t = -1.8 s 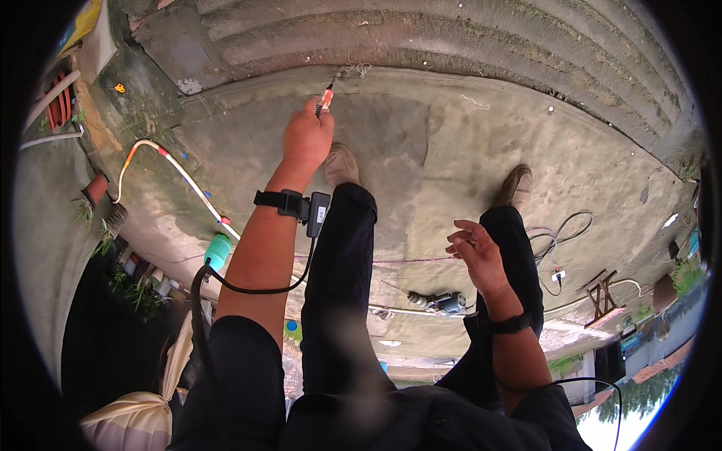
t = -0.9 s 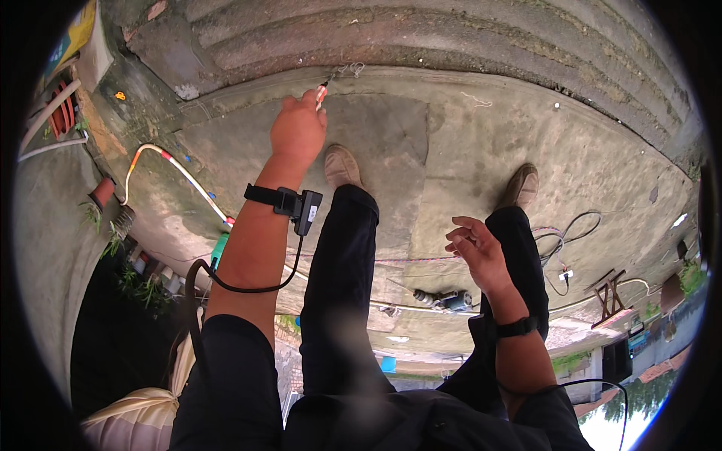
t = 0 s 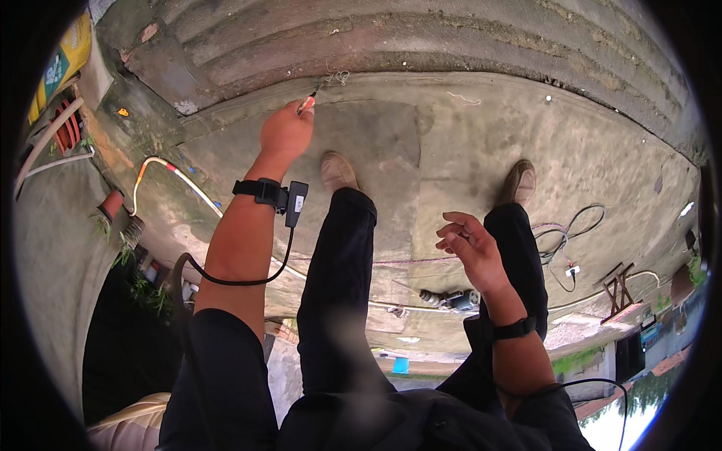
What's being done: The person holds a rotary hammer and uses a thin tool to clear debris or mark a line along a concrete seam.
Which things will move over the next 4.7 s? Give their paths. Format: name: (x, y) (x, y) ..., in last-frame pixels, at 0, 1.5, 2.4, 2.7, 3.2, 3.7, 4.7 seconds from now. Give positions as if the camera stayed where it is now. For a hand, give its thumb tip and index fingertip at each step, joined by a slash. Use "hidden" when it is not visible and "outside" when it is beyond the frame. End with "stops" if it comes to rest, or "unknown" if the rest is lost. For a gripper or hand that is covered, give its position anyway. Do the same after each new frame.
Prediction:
left hand: (308, 108)/(301, 107) (309, 113)/(299, 111) (306, 108)/(314, 119) (315, 122)/(304, 114) (310, 113)/(303, 112) (298, 115)/(308, 118) (305, 114)/(293, 106)

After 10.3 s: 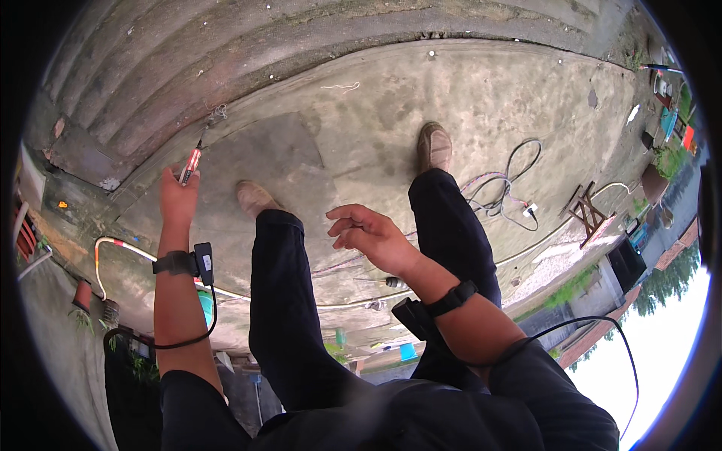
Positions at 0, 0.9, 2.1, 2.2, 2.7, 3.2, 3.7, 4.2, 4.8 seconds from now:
screwdriver with stars-and-stripes handle: (193, 161) (195, 158) (200, 158) (199, 158) (249, 173) (359, 202) (370, 193) (371, 191) (370, 199)
left hand: (187, 168)/(179, 163) (185, 169)/(183, 169) (193, 163)/(190, 165) (189, 163)/(193, 167) (237, 185)/(249, 180) (282, 165)/(270, 164) (219, 126)/(206, 129) (208, 134)/(209, 148) (212, 142)/(219, 143)
right hand: (347, 236)/(331, 216) (341, 237)/(324, 217) (354, 235)/(337, 217) (353, 236)/(337, 218) (348, 231)/(334, 218) (365, 194)/(351, 198) (376, 191)/(362, 193) (375, 190)/(361, 194) (376, 195)/(361, 201)

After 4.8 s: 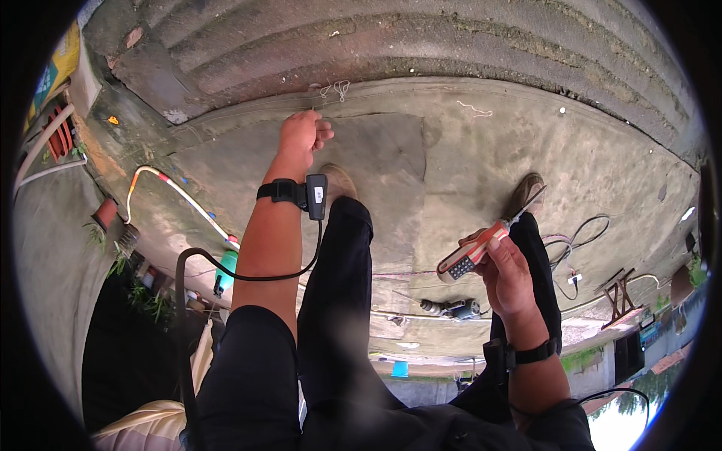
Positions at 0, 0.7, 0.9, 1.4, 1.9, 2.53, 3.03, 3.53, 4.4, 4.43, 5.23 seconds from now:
screwdriver with stars-and-stripes handle: (486, 240) (484, 239) (482, 238) (472, 242) (530, 246) (568, 144) (557, 135) stops
left hand: (314, 113)/(319, 116) (317, 113)/(321, 112) (317, 117)/(316, 112) (445, 259)/(442, 226) (518, 282)/(508, 247) (571, 165)/(553, 139) (560, 155)/(546, 131) (543, 166)/(552, 134) (553, 154)/(559, 127) (554, 154)/(560, 127) (560, 146)/(543, 131)
right hand: (495, 239)/(475, 239) (493, 237)/(473, 237) (491, 238)/(472, 237) (475, 245)/(458, 245) (548, 282)/(528, 275) (595, 261)/(578, 259) (602, 264)/(587, 261) (605, 262)/(589, 257) (614, 256)/(600, 251) stops

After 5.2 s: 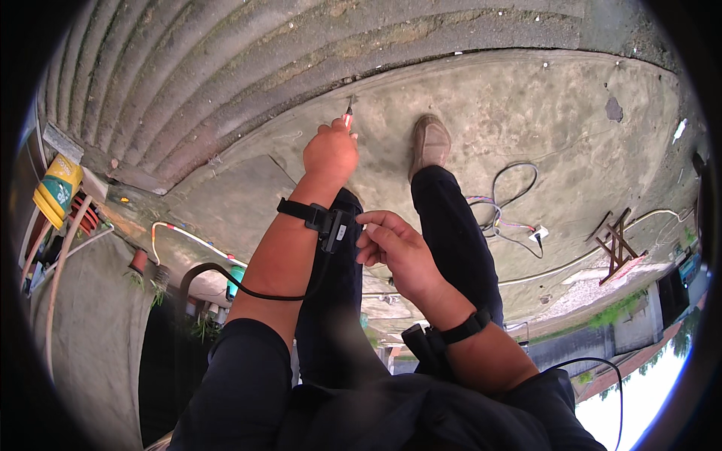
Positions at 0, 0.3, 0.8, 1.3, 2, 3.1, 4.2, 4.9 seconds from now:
screwdriver with stars-and-stripes handle: (347, 118) (347, 124) (341, 124) (341, 120) (336, 123) (333, 127) (348, 126) (351, 123)
left hand: (351, 132)/(335, 126) (347, 124)/(348, 131) (331, 120)/(345, 132) (340, 127)/(335, 129) (326, 125)/(333, 131) (319, 133)/(321, 137) (343, 127)/(329, 131) (350, 141)/(348, 134)
right hand: (372, 227)/(358, 222) (373, 225)/(359, 220) (374, 223)/(359, 216) (372, 221)/(356, 216) (366, 223)/(353, 215) (359, 226)/(345, 215) (377, 153)/(375, 153) (358, 130)/(355, 137)

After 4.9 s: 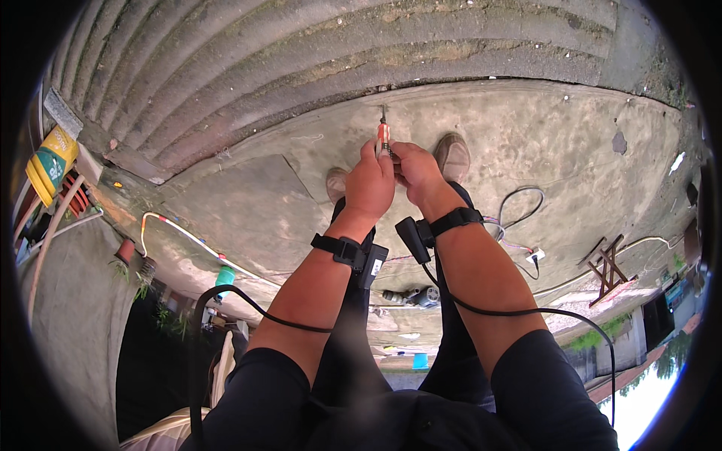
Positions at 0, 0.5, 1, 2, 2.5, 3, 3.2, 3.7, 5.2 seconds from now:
screwdriver with stars-and-stripes handle: (384, 133) (389, 127) (384, 135) (388, 135) (386, 131) (394, 131) (400, 130) (401, 128) (405, 127)
left hand: (383, 152)/(379, 144) (399, 152)/(381, 145) (382, 145)/(382, 148) (390, 152)/(373, 152) (390, 147)/(367, 139) (395, 153)/(393, 155) (371, 233)/(361, 217) (320, 321)/(313, 305) (325, 325)/(318, 311)
right hand: (390, 142)/(385, 148) (396, 144)/(392, 146) (387, 136)/(386, 145) (391, 134)/(386, 146) (388, 133)/(382, 142) (395, 135)/(384, 137) (411, 123)/(396, 126) (416, 126)/(400, 128) (410, 141)/(416, 124)

